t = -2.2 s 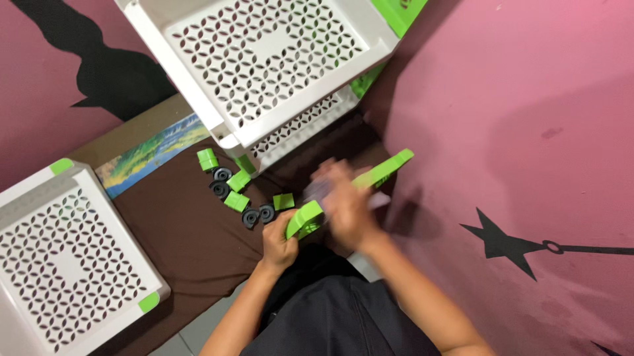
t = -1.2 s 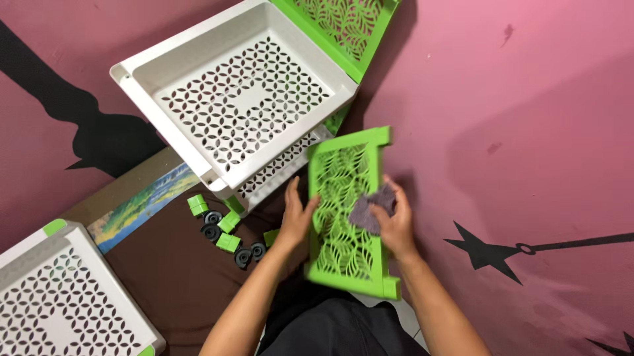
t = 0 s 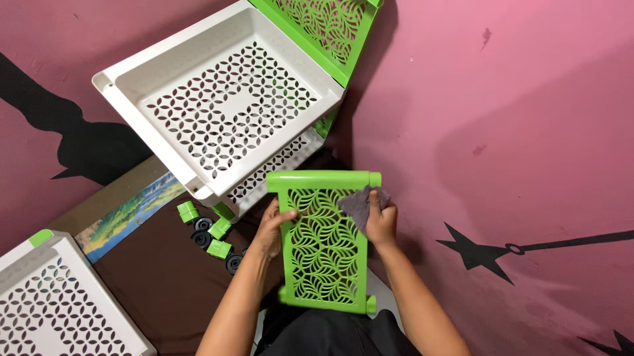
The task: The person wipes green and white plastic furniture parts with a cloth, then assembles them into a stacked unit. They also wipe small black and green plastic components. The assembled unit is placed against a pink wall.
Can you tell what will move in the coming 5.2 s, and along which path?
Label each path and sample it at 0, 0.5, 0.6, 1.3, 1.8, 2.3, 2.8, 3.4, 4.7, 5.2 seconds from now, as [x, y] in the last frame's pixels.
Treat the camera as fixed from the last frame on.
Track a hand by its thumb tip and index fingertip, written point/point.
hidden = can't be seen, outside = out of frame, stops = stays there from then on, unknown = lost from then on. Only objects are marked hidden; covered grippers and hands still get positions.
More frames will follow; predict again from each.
green leaf-patterned side panel: [325, 243] [336, 244] [331, 242] [328, 240] [326, 236] [331, 216] [327, 203] [323, 185] [219, 169] [275, 190]
purple-grey cloth: [361, 205] [353, 181] [351, 187] [337, 197] [331, 203] [329, 191] [334, 210] [347, 211] [303, 193] [352, 200]
left hand: [299, 212]/[298, 197] [321, 239]/[326, 216] [326, 238]/[328, 216] [322, 241]/[320, 216] [308, 241]/[308, 208] [296, 207]/[318, 196] [283, 196]/[308, 189] [310, 185]/[307, 176] [266, 228]/[274, 204] [293, 252]/[305, 233]
right hand: [369, 190]/[363, 194] [334, 184]/[343, 162] [322, 188]/[328, 164] [323, 194]/[324, 185] [325, 200]/[331, 176] [305, 208]/[312, 176] [303, 236]/[294, 222] [319, 238]/[309, 229] [312, 187]/[301, 156] [322, 192]/[319, 161]

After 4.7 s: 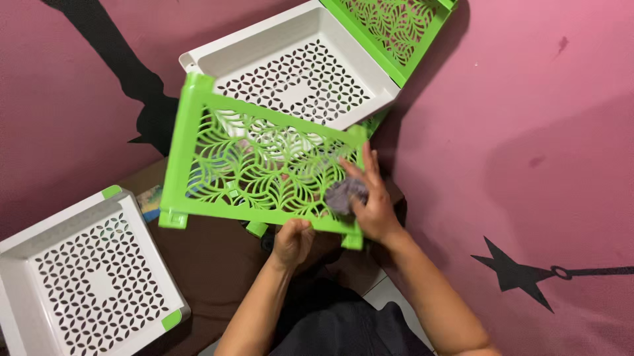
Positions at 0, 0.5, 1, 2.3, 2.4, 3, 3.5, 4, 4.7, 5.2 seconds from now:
green leaf-patterned side panel: [272, 163] [316, 191] [315, 184] [367, 211] [364, 210] [387, 223] [376, 220] [377, 223] [369, 210] [357, 205]
purple-grey cloth: [347, 195] [393, 206] [387, 227] [393, 254] [383, 236] [402, 242] [405, 243] [406, 260] [408, 260] [414, 254]
left hand: [306, 223]/[316, 203] [326, 253]/[339, 236] [325, 250]/[338, 235] [324, 207]/[356, 211] [327, 206]/[358, 209] [345, 213]/[374, 223] [334, 208]/[364, 213] [338, 209]/[364, 213] [334, 208]/[362, 208] [324, 206]/[356, 207]
right hand: [355, 190]/[350, 160] [364, 196]/[365, 167] [350, 238]/[339, 198] [358, 264]/[343, 256] [365, 253]/[348, 246] [365, 253]/[353, 243] [362, 250]/[350, 238] [346, 252]/[343, 245] [354, 245]/[356, 239] [380, 272]/[366, 263]

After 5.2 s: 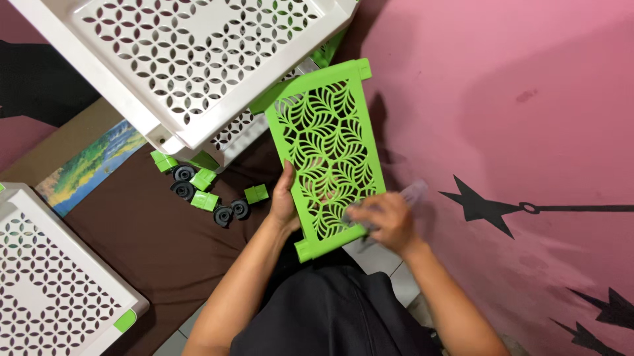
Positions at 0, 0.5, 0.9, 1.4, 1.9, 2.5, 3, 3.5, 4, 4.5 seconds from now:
green leaf-patterned side panel: [325, 158] [330, 160] [329, 155] [334, 162] [334, 155] [338, 182] [342, 189] [322, 193] [127, 199] [102, 215]
purple-grey cloth: [386, 208] [387, 222] [364, 217] [386, 225] [383, 217] [376, 183] [365, 186] [373, 170] [207, 213] [197, 199]
left hand: [288, 163]/[325, 160] [284, 154]/[322, 153] [290, 149]/[322, 147] [293, 148]/[326, 151] [296, 145]/[328, 146] [311, 175]/[340, 175] [320, 211]/[329, 192] [292, 230]/[304, 196] [144, 221]/[122, 203] [127, 238]/[128, 215]
right hand: [352, 229]/[337, 222] [347, 234]/[335, 230] [316, 241]/[309, 234] [336, 235]/[328, 232] [331, 242]/[322, 236] [346, 176]/[358, 148] [342, 171]/[335, 146] [370, 142]/[376, 129] [159, 228]/[152, 193] [103, 241]/[111, 213]

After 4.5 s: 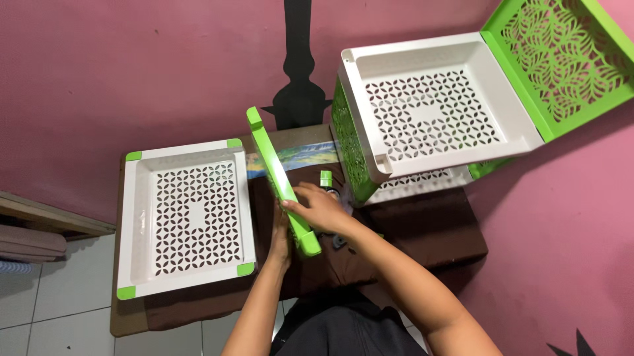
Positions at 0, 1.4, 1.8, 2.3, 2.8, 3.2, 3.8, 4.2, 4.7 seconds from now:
green leaf-patterned side panel: [280, 188] [417, 62] [411, 64] [405, 72] [381, 82] [358, 112] [367, 92] [417, 41] [414, 53]
left hand: [284, 212]/[282, 198] [401, 179]/[371, 123] [399, 179]/[371, 122] [392, 175]/[375, 125] [352, 111]/[350, 94] [338, 79]/[338, 72] [344, 94]/[340, 88] [411, 176]/[379, 127] [410, 178]/[378, 132]
right hand: [281, 205]/[289, 190] [413, 119]/[421, 118] [402, 123]/[406, 126] [386, 145]/[389, 149] [397, 99]/[389, 91] [354, 84]/[355, 65] [362, 84]/[359, 60] [398, 175]/[389, 163] [397, 176]/[396, 166]

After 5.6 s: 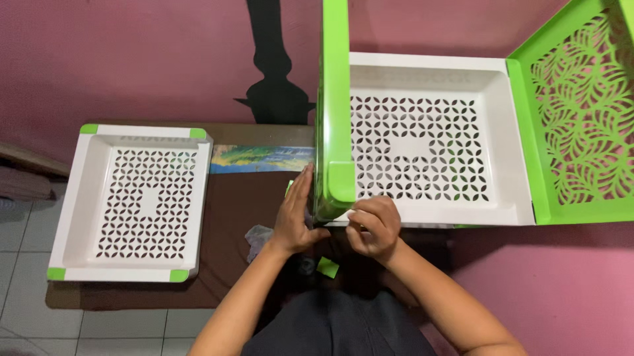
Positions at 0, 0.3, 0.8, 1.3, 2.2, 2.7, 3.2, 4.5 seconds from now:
purple-grey cloth: [262, 240] [296, 240] [413, 202] [403, 158] [384, 189] [240, 215] [266, 204] [251, 174]
white perforated tray with green corners: [146, 202] [146, 202] [146, 202] [146, 202] [146, 202] [159, 199] [177, 188] [226, 192]
left hand: [327, 226]/[306, 177] [286, 233]/[284, 227] [357, 249]/[366, 235] [369, 225]/[379, 202] [348, 245]/[363, 239] [215, 228]/[204, 207] [202, 250]/[199, 229] [226, 248]/[218, 205]
right hand: [349, 223]/[351, 218] [306, 256]/[302, 240] [425, 190]/[457, 175] [372, 160]/[363, 140] [408, 186]/[391, 180] [236, 204]/[239, 196] [274, 173]/[288, 166] [244, 194]/[257, 177]

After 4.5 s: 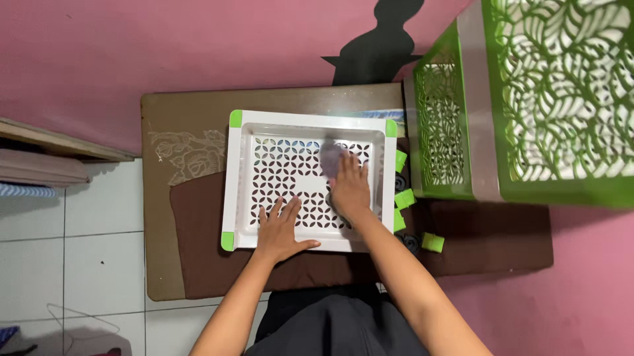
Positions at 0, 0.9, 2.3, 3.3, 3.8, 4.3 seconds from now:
purple-grey cloth: [335, 160] [303, 176] [309, 168] [352, 154] [258, 153] [257, 166]
left hand: [321, 245]/[298, 197] [324, 212]/[289, 179] [323, 225]/[292, 174] [270, 183]/[231, 160] [249, 180]/[223, 161] [249, 177]/[223, 162]
right hand: [326, 183]/[336, 162] [314, 181]/[310, 167] [319, 180]/[319, 159] [343, 159]/[358, 138] [256, 186]/[252, 163] [268, 182]/[261, 164]

